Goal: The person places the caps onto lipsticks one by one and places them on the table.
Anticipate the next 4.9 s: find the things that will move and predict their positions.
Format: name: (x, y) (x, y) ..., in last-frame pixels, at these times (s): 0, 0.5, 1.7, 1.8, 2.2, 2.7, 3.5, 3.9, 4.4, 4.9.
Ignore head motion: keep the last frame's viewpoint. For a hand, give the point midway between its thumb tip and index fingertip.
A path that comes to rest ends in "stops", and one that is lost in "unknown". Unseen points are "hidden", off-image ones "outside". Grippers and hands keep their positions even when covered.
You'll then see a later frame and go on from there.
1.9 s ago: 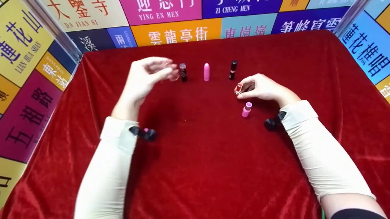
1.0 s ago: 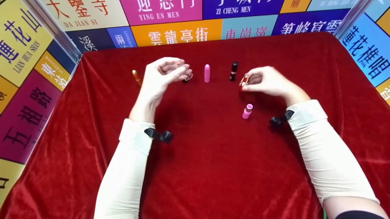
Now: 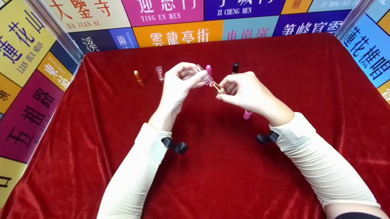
clear lipstick cap: (205, 77) (207, 79) (209, 83) (209, 83) (209, 84) (210, 84) (211, 84) (211, 85) (215, 80) (230, 61)
rose-gold lipstick base: (218, 88) (217, 89) (216, 89) (216, 89) (216, 90) (217, 89) (217, 89) (218, 90) (220, 84) (233, 68)
left hand: (207, 69) (209, 72) (216, 80) (216, 80) (216, 81) (216, 81) (217, 82) (217, 82) (206, 78) (155, 120)
right hand: (223, 93) (221, 92) (219, 90) (219, 90) (219, 91) (219, 91) (220, 91) (220, 91) (223, 85) (235, 70)

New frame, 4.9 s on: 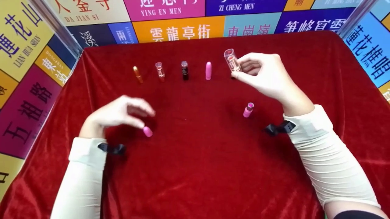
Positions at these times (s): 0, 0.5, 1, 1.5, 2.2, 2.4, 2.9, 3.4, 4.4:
clear lipstick cap: (231, 58) (247, 47) (255, 52) (258, 65) stops
rose-gold lipstick base: (235, 66) (249, 55) (254, 60) (257, 71) stops
pink lipstick cap: (147, 131) (148, 131) (151, 125) (151, 126) (151, 126) (151, 125) (150, 125) (151, 125) (183, 74)
left hand: (155, 117) (155, 129) (158, 122) (158, 123) (158, 123) (158, 123) (158, 123) (158, 123) (189, 67)
right hand: (236, 68) (251, 58) (256, 60) (260, 70) (258, 71) (259, 70) (261, 94) (249, 109) (249, 109)

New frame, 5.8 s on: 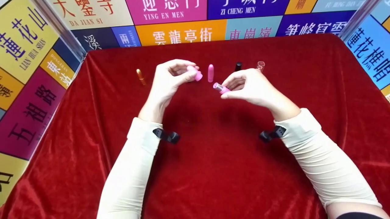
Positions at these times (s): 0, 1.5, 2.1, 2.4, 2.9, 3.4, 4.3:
pink lipstick cap: (194, 73) (208, 82) (210, 84) stops
left hand: (200, 66) (213, 77) (216, 79) (217, 80) stops

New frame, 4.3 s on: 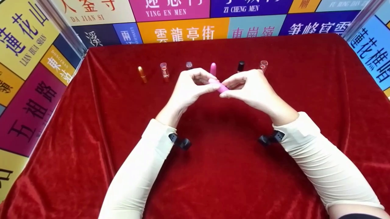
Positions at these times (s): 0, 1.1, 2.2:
pink lipstick cap: (216, 85) (244, 54) (281, 63)
pink lipstick base: (224, 90) (248, 62) (277, 72)
left hand: (221, 80) (183, 60) unknown
right hand: (223, 88) (248, 60) (282, 63)

